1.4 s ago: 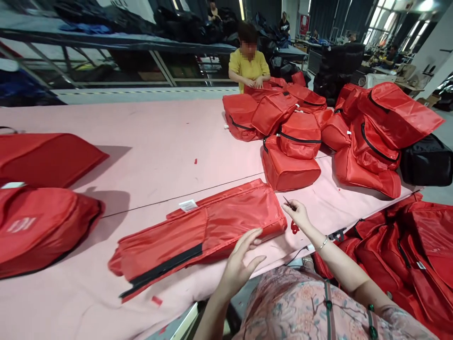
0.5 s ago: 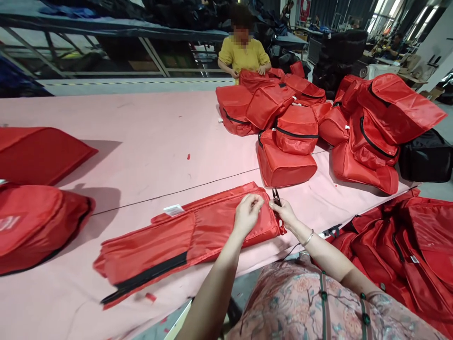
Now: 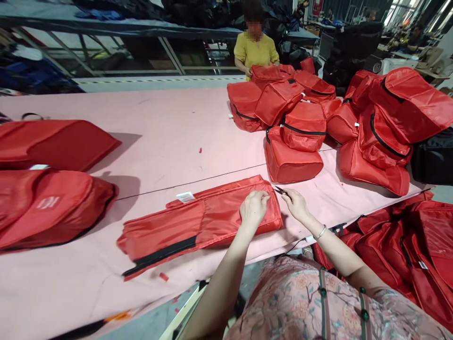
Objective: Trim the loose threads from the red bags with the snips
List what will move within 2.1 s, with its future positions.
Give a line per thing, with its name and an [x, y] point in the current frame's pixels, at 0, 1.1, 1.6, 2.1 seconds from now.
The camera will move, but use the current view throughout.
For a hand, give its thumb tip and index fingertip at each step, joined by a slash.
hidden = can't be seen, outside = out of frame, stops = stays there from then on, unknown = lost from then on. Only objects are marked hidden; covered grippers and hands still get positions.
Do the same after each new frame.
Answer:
thread snips: [281, 191] [278, 196] [291, 216] [289, 225]
left hand: [266, 197]/[267, 196] [267, 201]/[270, 202] [149, 280]/[136, 263] [131, 263]/[137, 255]
right hand: [284, 194]/[280, 192] [282, 197]/[279, 196] [286, 215]/[283, 216] [281, 225]/[283, 233]

